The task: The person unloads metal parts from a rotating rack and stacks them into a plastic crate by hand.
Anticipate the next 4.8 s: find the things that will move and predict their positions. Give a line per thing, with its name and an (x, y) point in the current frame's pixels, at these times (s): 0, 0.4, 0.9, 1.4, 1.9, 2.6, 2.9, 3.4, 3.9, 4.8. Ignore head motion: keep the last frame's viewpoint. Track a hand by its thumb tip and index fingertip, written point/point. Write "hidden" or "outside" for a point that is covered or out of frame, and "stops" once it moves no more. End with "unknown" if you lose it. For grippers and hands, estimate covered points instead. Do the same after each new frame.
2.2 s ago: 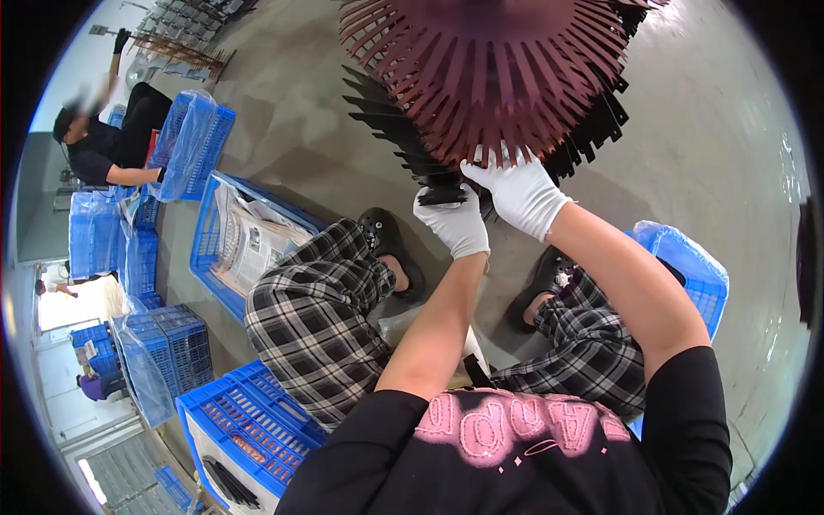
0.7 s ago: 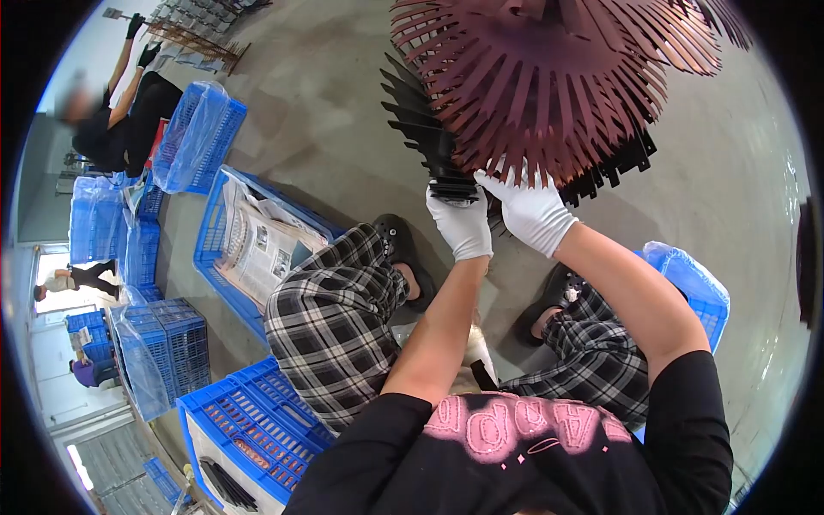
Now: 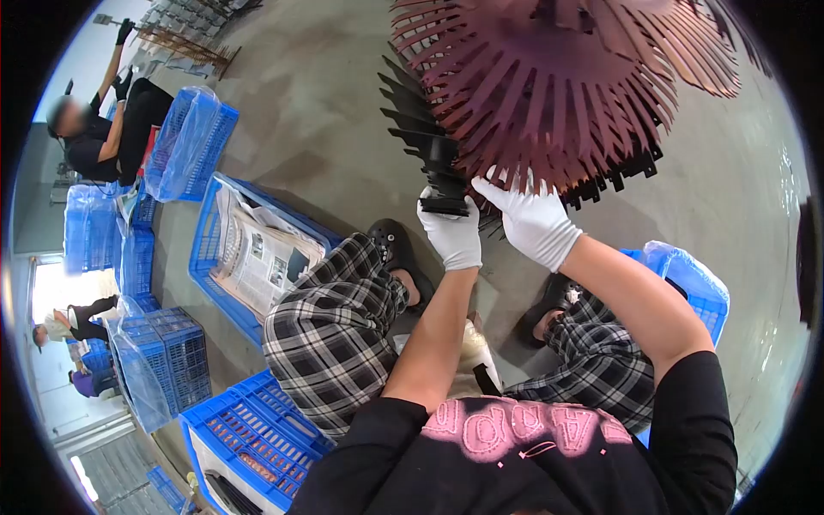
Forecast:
copper-colored rotating rack with spoked discs: (541, 97) (542, 93) (530, 73) (521, 75) (512, 79) (516, 93) (516, 95) (510, 50) stops
stack of black metal plates: (444, 198) (446, 176) (451, 177) (453, 165) (452, 160) (449, 153) (451, 154) (409, 202) (414, 261) (343, 457)
left hand: (462, 199)/(434, 196) (466, 182)/(433, 175) (468, 191)/(431, 178) (458, 182)/(421, 169) (462, 180)/(423, 164) (460, 174)/(421, 156) (460, 177)/(423, 163) (432, 192)/(412, 194) (413, 276)/(406, 263) outside/(246, 510)
right hand: (505, 201)/(479, 177) (496, 192)/(482, 161) (484, 184)/(472, 158) (482, 171)/(474, 152) (480, 172)/(465, 155) (481, 172)/(468, 153) (478, 173)/(471, 154) (476, 204)/(470, 171) (430, 285)/(402, 227) (379, 473)/(347, 455)

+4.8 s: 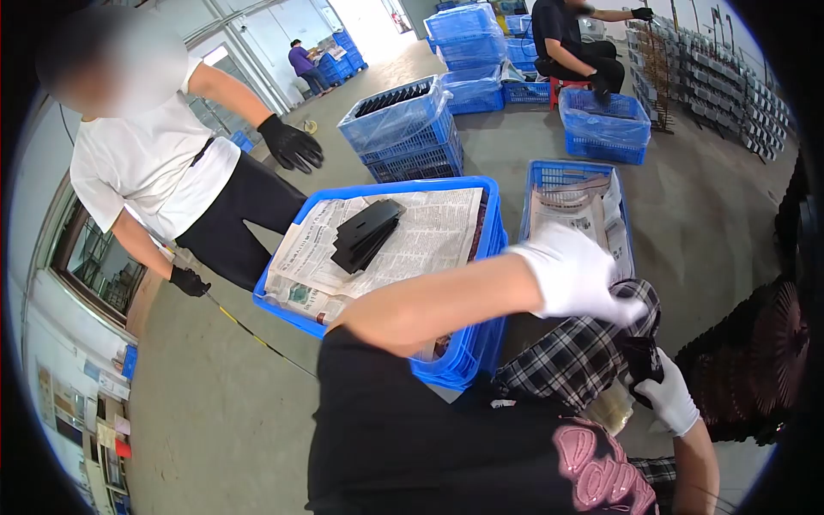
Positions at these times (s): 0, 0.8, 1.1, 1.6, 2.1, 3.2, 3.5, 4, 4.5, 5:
stack of black metal plates: (642, 359) (672, 369) (688, 365) (746, 379) (740, 402) (746, 375) (743, 379) (741, 378) (747, 384) (737, 383)
text-covered newspaper sheet: (393, 247) (376, 240) (389, 241) stops
left hand: (631, 312)/(576, 283) (405, 207)/(397, 221) (667, 380)/(678, 312) (770, 340)/(761, 334) (762, 372)/(778, 354) (760, 347)/(761, 334) (761, 359)/(761, 358) (755, 365)/(755, 358) (746, 394)/(762, 357) (749, 378)/(754, 370)
right hand: (646, 388)/(636, 363) (676, 387)/(666, 364) (691, 375)/(684, 360) (754, 373)/(749, 355) (748, 401)/(743, 379) (732, 396)/(749, 365) (740, 395)/(746, 374) (743, 389)/(742, 374) (739, 397)/(752, 370) (752, 386)/(737, 375)

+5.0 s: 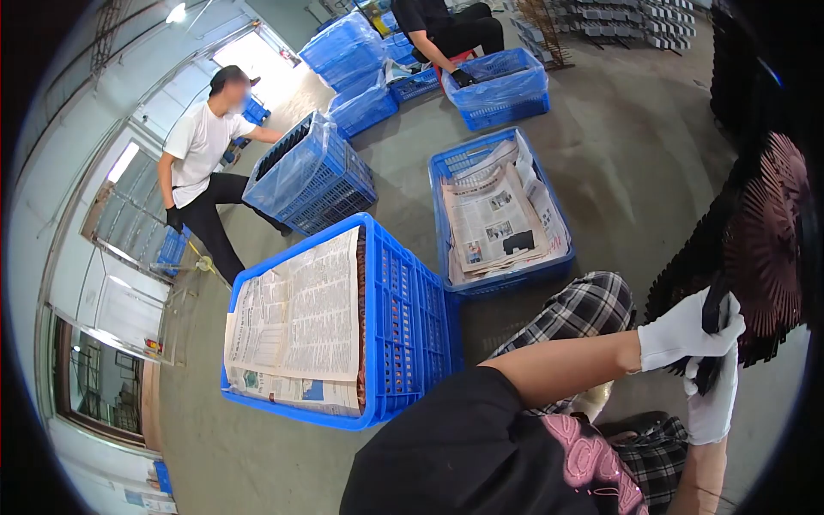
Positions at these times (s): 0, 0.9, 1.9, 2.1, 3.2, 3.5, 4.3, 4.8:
stack of black metal plates: (712, 339) (731, 339) (722, 342) (723, 342) (720, 343) (719, 343) (733, 334) (755, 390)
left hand: (727, 330)/(732, 317) (735, 344)/(746, 282) (731, 330)/(739, 295) (730, 335)/(741, 284) (733, 333)/(736, 315) (734, 333)/(737, 316) (720, 351)/(743, 318) (719, 362)/(740, 338)
right hand: (733, 337)/(710, 327) (724, 369)/(743, 330) (734, 349)/(728, 327) (738, 350)/(730, 327) (736, 348)/(719, 339) (736, 347)/(721, 333) (744, 334)/(725, 326) (736, 397)/(729, 385)

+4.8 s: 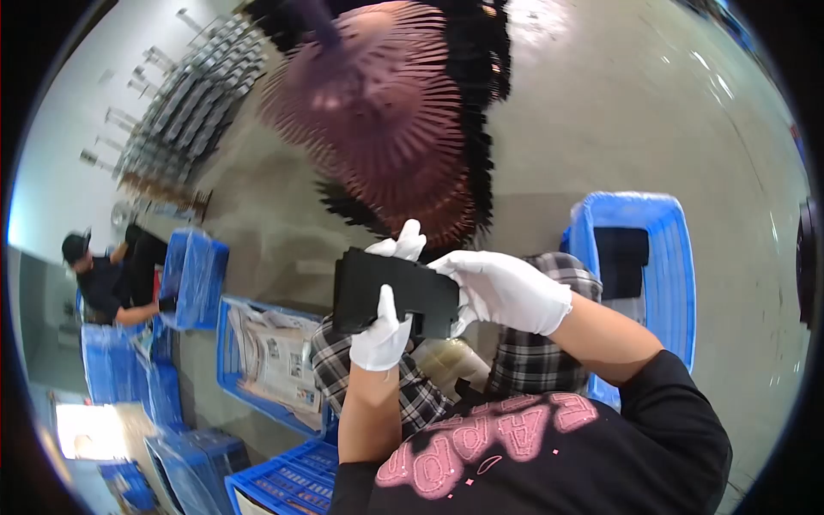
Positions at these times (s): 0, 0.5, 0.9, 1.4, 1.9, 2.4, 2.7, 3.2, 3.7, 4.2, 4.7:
stack of black metal plates: (395, 294) (708, 261) (660, 258) (650, 281) (643, 285) (638, 286) (637, 288) (638, 279) (699, 261) hidden hidden
left hand: (395, 287)/(391, 242) (577, 268)/(605, 218) (477, 214)/(487, 204) (491, 224)/(488, 217) (500, 240)/(497, 233) (495, 228)/(499, 229) (497, 230)/(501, 230) (499, 234)/(503, 234) (523, 175)/(546, 171) (483, 257)/(487, 237) (370, 238)/(335, 235)
right hand: (454, 261)/(430, 274) (581, 293)/(534, 278) (653, 266)/(654, 274) (648, 290)/(653, 293) (647, 290)/(645, 286) (647, 288)/(640, 289) (646, 288)/(639, 288) (645, 275)/(643, 275) (598, 253)/(593, 239) (475, 398)/(476, 392) (404, 256)/(370, 236)

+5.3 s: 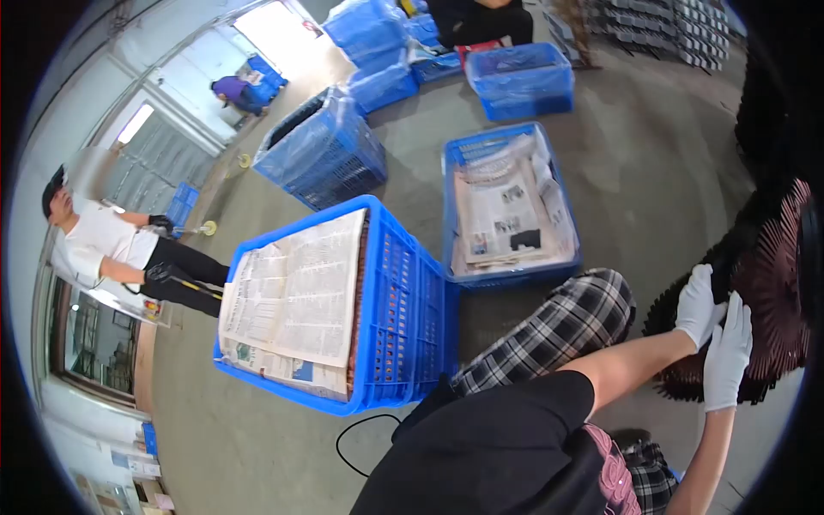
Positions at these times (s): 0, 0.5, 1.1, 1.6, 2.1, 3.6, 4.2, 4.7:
copper-colored rotating rack with spoked discs: (766, 296) (759, 299) (762, 295) (770, 323) (754, 288) (750, 299) (779, 312) (771, 300)
stack of black metal plates: (718, 283) (723, 280) (719, 281) (700, 290) (689, 270) (723, 256) (729, 278) (729, 265)
left hand: (719, 301)/(707, 271) (716, 300)/(706, 258) (717, 302)/(704, 268) (706, 309)/(699, 285) (684, 292)/(674, 255) (716, 278)/(708, 249) (729, 293)/(727, 281) (725, 284)/(719, 247)
right hand: (724, 337)/(736, 300) (730, 324)/(741, 291) (731, 323)/(737, 294) (726, 344)/(736, 315) (700, 300)/(703, 273) (735, 283)/(739, 260) (748, 315)/(753, 293) (740, 294)/(742, 266)

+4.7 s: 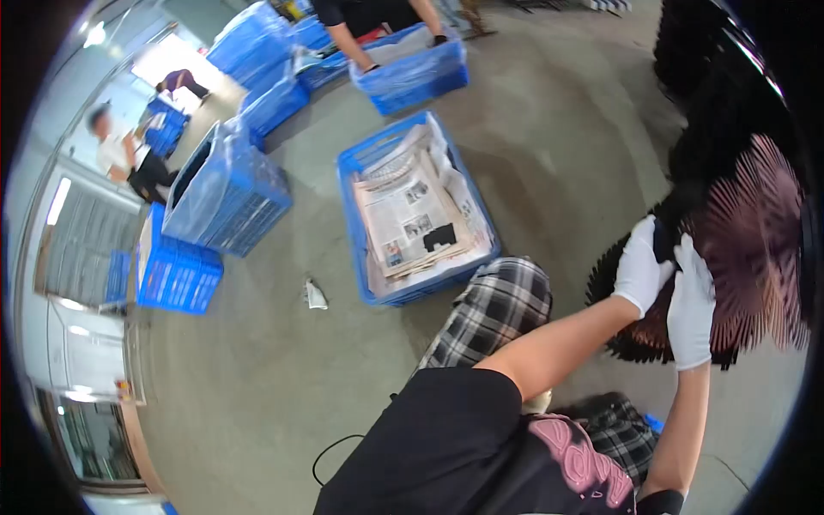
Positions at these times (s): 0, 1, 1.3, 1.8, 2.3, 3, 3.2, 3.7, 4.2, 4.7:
copper-colored rotating rack with spoked discs: (727, 264) (703, 285) (708, 280) (717, 278) (717, 280) (730, 272) (726, 274) (701, 273) (721, 276) (732, 264)
stack of black metal plates: (666, 238) (659, 237) (662, 232) (651, 229) (661, 217) (661, 223) (663, 221) (663, 219) (654, 209) (664, 215)
left hand: (663, 261)/(649, 219) (656, 259)/(642, 222) (655, 259)/(642, 217) (643, 252)/(636, 233) (656, 242)/(649, 219) (659, 246)/(652, 209) (659, 248)/(653, 211) (656, 248)/(649, 214) (647, 233)/(643, 206) (664, 237)/(659, 205)
right hand: (683, 278)/(683, 243) (670, 274)/(674, 246) (668, 269)/(671, 244) (678, 273)/(680, 252) (668, 253)/(675, 220) (677, 254)/(685, 227) (676, 252)/(686, 235) (666, 243)/(672, 229) (689, 266)/(698, 247) (697, 241)/(702, 213)

